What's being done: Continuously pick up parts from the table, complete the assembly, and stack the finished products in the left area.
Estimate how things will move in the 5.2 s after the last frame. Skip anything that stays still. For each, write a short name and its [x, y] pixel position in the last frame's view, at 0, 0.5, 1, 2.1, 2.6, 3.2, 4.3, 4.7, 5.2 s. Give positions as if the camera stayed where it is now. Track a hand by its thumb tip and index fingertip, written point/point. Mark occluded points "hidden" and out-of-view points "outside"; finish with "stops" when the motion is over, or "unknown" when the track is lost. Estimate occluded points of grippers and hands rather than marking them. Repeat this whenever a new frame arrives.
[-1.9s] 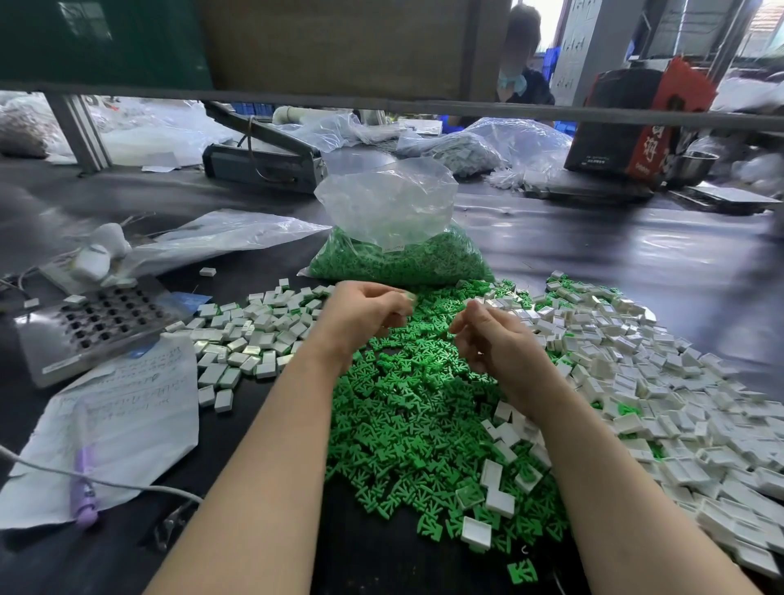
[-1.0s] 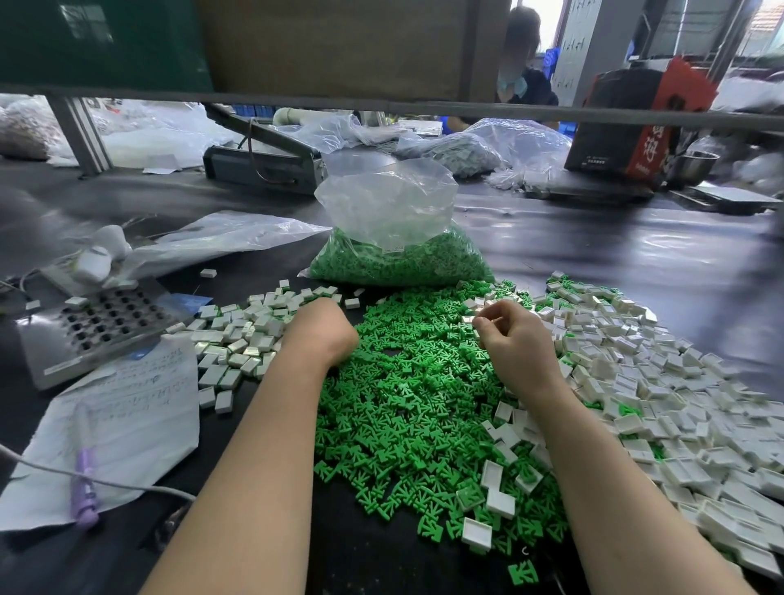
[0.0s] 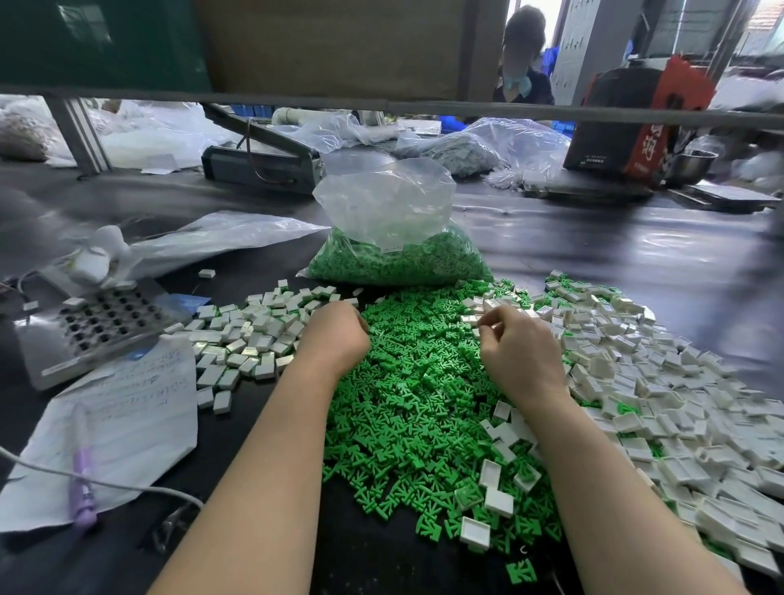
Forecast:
small white plastic block: hidden hidden [450, 313] [430, 294] [439, 302] [464, 316] [452, 314] [450, 317] [448, 319]
left hand: [348, 338]/[367, 340] [410, 345]/[431, 336] [446, 322]/[453, 312] [442, 303]/[426, 294] [446, 309]/[440, 300] [460, 310]/[449, 304] [448, 313]/[445, 307] stops
right hand: [484, 324]/[482, 322] [512, 355]/[512, 339] [453, 312]/[454, 307] [448, 333]/[449, 330] [469, 310]/[468, 302] [476, 302]/[476, 299] [456, 311]/[458, 308] [457, 314]/[453, 321] [453, 315]/[449, 335]

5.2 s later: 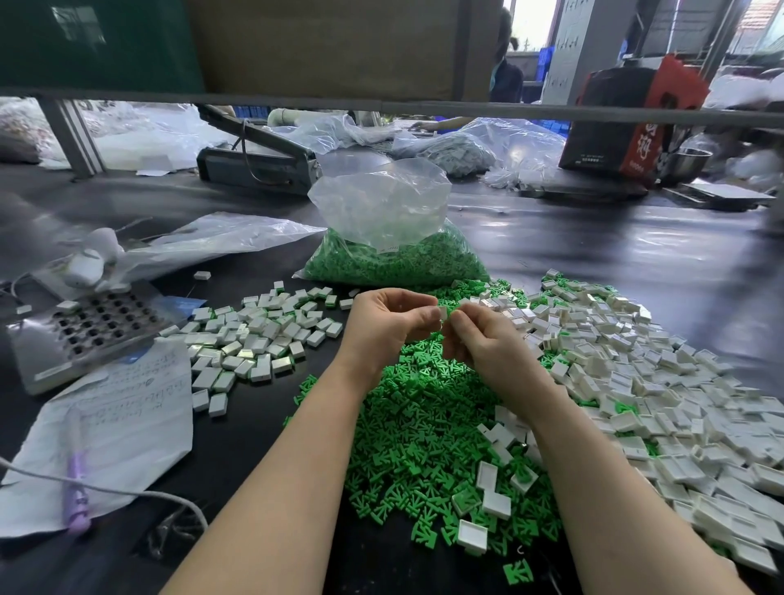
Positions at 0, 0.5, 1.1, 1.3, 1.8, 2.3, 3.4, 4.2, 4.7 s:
small white plastic block: [443, 319] [444, 324] [446, 326] [447, 329] [447, 332] [447, 328] [445, 328] [455, 316] [462, 314]
small green plastic clip: hidden hidden [445, 334] [445, 336] hidden hidden hidden [458, 315] [462, 315]
left hand: [442, 311]/[438, 306] [443, 323]/[439, 315] [443, 325]/[445, 320] [442, 333]/[445, 327] [442, 341]/[444, 332] [439, 333]/[442, 324] [440, 335]/[443, 329] [448, 318]/[450, 310] [455, 318]/[459, 305]
right hand: [449, 315]/[444, 336] [446, 330]/[453, 349] [447, 329]/[453, 354] [446, 337]/[455, 362] [442, 344]/[449, 366] [444, 336]/[450, 362] [441, 335]/[453, 361] [466, 291]/[437, 346] [466, 294]/[433, 330]

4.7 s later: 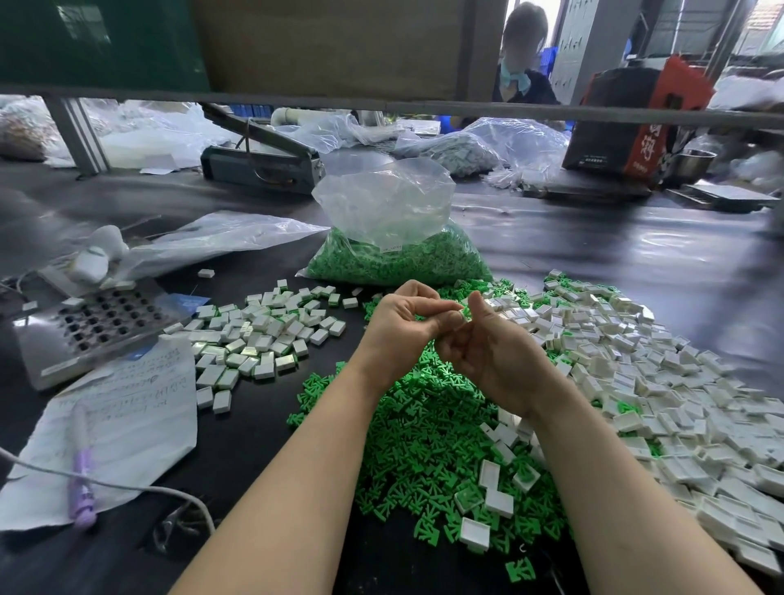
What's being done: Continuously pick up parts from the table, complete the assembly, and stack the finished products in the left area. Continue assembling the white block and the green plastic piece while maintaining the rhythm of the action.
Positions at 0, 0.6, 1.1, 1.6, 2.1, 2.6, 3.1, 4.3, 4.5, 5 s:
left hand: [458, 318]/[463, 304] [459, 318]/[465, 300] [459, 319]/[465, 301] [461, 314]/[466, 305] [467, 316]/[468, 322] [465, 315]/[468, 320] [457, 305]/[457, 311] [431, 333]/[431, 331] [439, 338]/[441, 335] [438, 311]/[448, 309]
right hand: [470, 294]/[436, 329] [472, 299]/[440, 322] [473, 300]/[440, 320] [473, 298]/[441, 322] [458, 307]/[428, 305] [463, 310]/[432, 303] [460, 299]/[432, 317] [462, 337]/[464, 328] [472, 335]/[470, 328] [464, 313]/[456, 307]

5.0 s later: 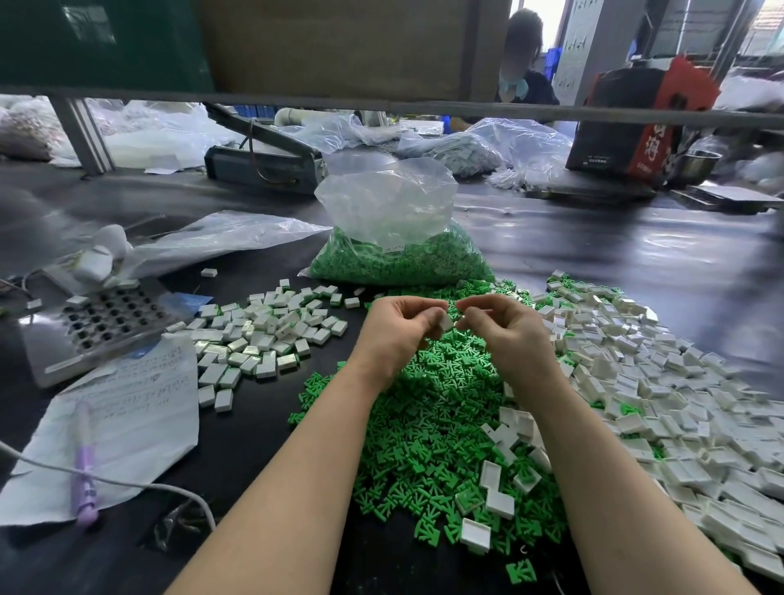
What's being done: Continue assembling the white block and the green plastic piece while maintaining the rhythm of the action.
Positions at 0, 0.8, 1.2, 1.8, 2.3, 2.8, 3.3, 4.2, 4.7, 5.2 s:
small white plastic block: [456, 315] [439, 294] [442, 301] [447, 304] [464, 311] [463, 310] [456, 315] [453, 328] [452, 318] [466, 307]
small green plastic clip: [447, 313] hidden hidden hidden hidden hidden hidden hidden [452, 322] [467, 307]
left hand: [440, 311]/[449, 309] [435, 295]/[445, 297] [441, 305]/[446, 305] [447, 305]/[448, 305] [462, 314]/[459, 314] [460, 313]/[459, 311] [445, 313]/[452, 313] [445, 329]/[452, 333] [446, 319]/[450, 314] [457, 311]/[464, 301]
right hand: [466, 313]/[457, 307] [457, 316]/[465, 313] [470, 305]/[465, 302] [479, 308]/[475, 293] [475, 301]/[477, 298] [469, 303]/[471, 305] [460, 317]/[456, 338] [447, 336]/[459, 357] [454, 317]/[453, 338] [473, 290]/[438, 322]

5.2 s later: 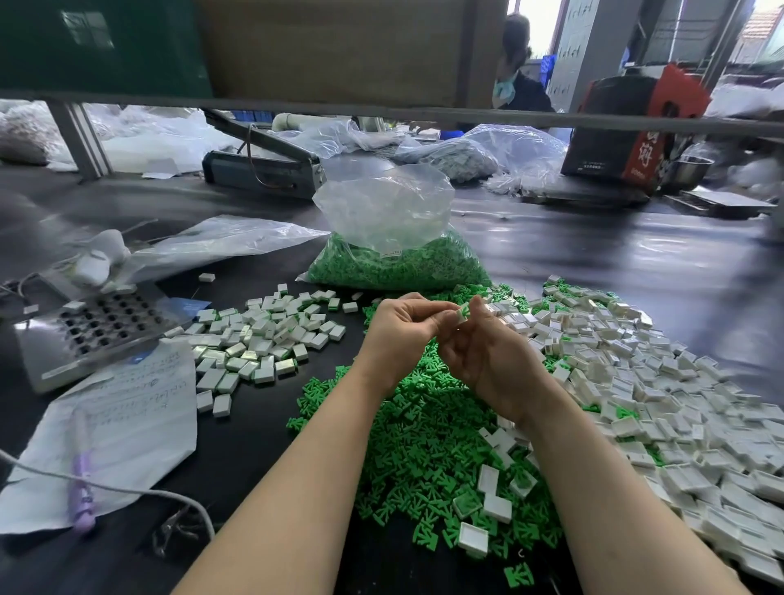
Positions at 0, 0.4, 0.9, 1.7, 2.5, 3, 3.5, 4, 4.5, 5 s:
small white plastic block: [463, 312] [466, 308] hidden hidden [454, 312] [440, 301] hidden hidden hidden hidden
small green plastic clip: [464, 312] [466, 308] hidden hidden [455, 312] [442, 297] hidden hidden hidden hidden
left hand: [454, 315]/[461, 306] [456, 311]/[461, 306] [453, 315]/[459, 322] [461, 323]/[459, 331] [445, 317]/[458, 316] [434, 302]/[442, 304] [302, 320]/[300, 312] [421, 331]/[421, 319] [445, 355]/[453, 345] [454, 353]/[459, 339]
right hand: [470, 295]/[435, 326] [470, 296]/[443, 319] [460, 306]/[426, 319] [452, 316]/[426, 316] [471, 298]/[431, 332] [466, 297]/[454, 326] [513, 356]/[513, 319] [495, 349]/[483, 320] [475, 342]/[474, 333] [479, 336]/[477, 340]

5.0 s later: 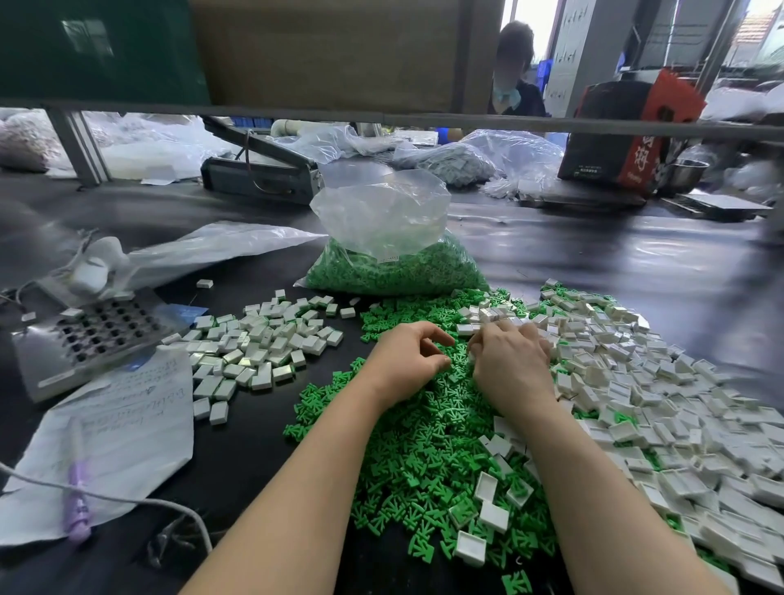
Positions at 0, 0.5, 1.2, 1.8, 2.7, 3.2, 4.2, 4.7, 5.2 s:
small green plastic clip: hidden hidden [449, 315] [457, 319] [449, 331] [451, 332] [447, 339] [447, 331] [450, 329]
left hand: [452, 358]/[456, 344] [446, 326]/[441, 308] [440, 321]/[444, 307] [444, 321]/[440, 319] [437, 326]/[441, 329] [440, 336]/[444, 333] [437, 341]/[445, 336] [437, 325]/[443, 329] [445, 326]/[437, 349]
right hand: [477, 341]/[475, 345] [439, 344]/[437, 338] [459, 327]/[452, 315] [459, 322]/[461, 314] [451, 333]/[452, 353] [447, 342]/[457, 363] [443, 351]/[450, 369] [448, 337]/[448, 362] [448, 339]/[459, 362]

